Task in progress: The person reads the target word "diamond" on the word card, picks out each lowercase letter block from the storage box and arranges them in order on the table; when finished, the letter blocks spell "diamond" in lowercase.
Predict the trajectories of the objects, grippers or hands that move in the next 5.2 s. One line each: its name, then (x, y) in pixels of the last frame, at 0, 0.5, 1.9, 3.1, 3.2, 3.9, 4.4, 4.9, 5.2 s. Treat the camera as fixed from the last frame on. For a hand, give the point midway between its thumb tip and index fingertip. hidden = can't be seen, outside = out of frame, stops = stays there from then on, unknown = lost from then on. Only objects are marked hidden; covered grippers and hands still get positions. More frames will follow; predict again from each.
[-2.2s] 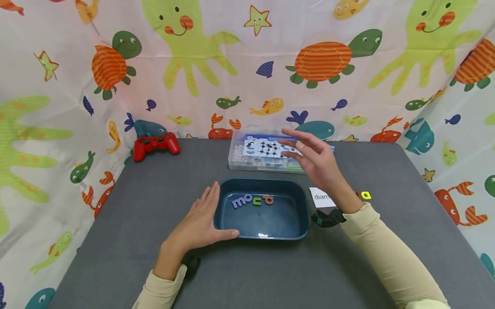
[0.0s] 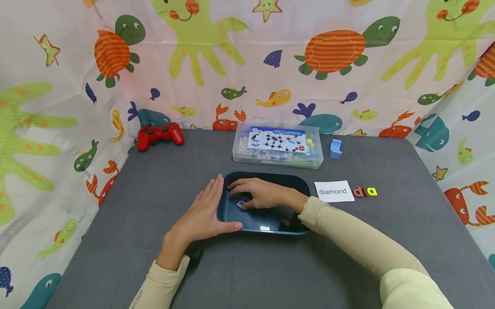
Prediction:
purple letter m block: (242, 204) (242, 204) (243, 205) (251, 190) (254, 188) (292, 176) (326, 175) (355, 175) (369, 178)
right hand: (237, 201) (239, 206) (240, 206) (252, 188) (255, 185) (291, 174) (326, 173) (354, 174) (369, 175)

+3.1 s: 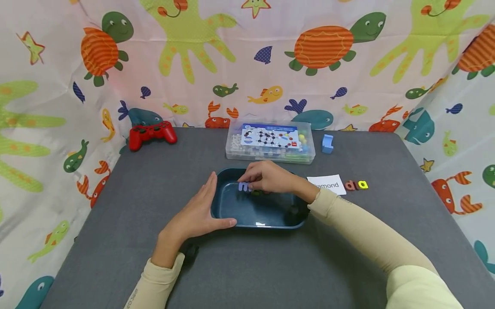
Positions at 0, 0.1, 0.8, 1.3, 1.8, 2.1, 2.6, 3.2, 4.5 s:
purple letter m block: (244, 186) (248, 185) (286, 172) (319, 170) (346, 169) (360, 171) (373, 177) (377, 184) (374, 186)
right hand: (245, 184) (248, 182) (283, 170) (318, 168) (345, 168) (359, 169) (373, 175) (376, 182) (377, 166)

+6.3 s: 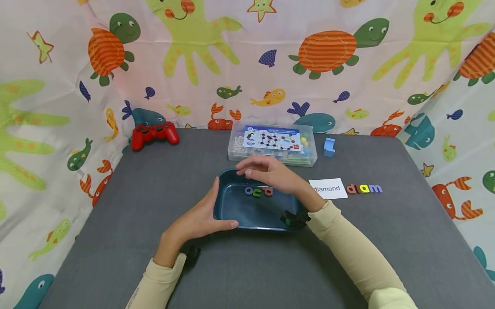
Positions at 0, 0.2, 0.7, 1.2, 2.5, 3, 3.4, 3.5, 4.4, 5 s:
purple letter o block: (248, 191) (248, 191) (242, 200) (242, 200) (242, 202) (241, 202) (242, 200) (242, 201) (245, 200) (258, 185)
right hand: (244, 170) (241, 179) (240, 190) (237, 195) (240, 203) (240, 203) (241, 202) (241, 202) (245, 199) (258, 184)

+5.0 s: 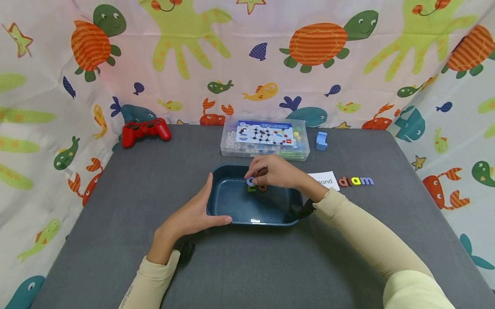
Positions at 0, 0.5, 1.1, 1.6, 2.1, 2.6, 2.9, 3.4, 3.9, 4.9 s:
purple letter o block: (251, 181) (283, 172) (317, 173) (342, 174) (361, 170) (375, 175) (378, 179) stops
right hand: (251, 180) (282, 172) (317, 172) (342, 172) (360, 167) (374, 171) (379, 176) (378, 178) (378, 179) (366, 144)

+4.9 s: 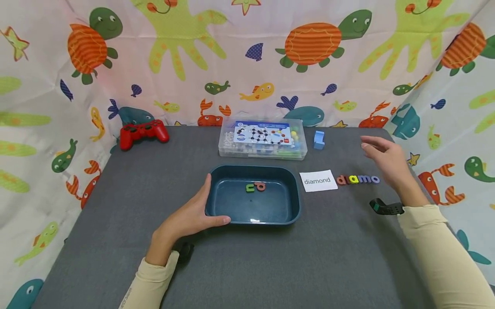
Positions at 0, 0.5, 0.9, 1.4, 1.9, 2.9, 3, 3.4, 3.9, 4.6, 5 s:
green letter n block: (250, 188) (250, 188) (250, 188) (250, 188) (238, 191) (236, 196) stops
right hand: (362, 142) (302, 123) (251, 142) (238, 175) (231, 182) (234, 193) stops

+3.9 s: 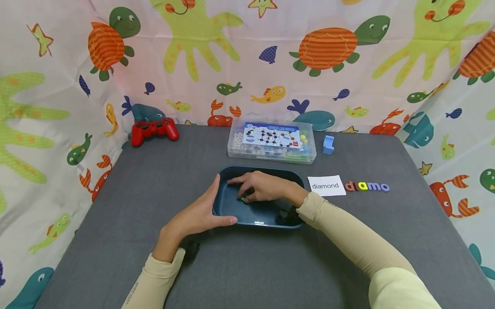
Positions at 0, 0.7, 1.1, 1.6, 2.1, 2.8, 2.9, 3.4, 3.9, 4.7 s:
green letter n block: (244, 199) (244, 197) (244, 196) (245, 195) (244, 194) (242, 192) (242, 192) (249, 185) (266, 178) (352, 174)
right hand: (243, 200) (242, 197) (242, 197) (242, 197) (243, 196) (241, 195) (241, 194) (248, 184) (267, 179) (351, 175)

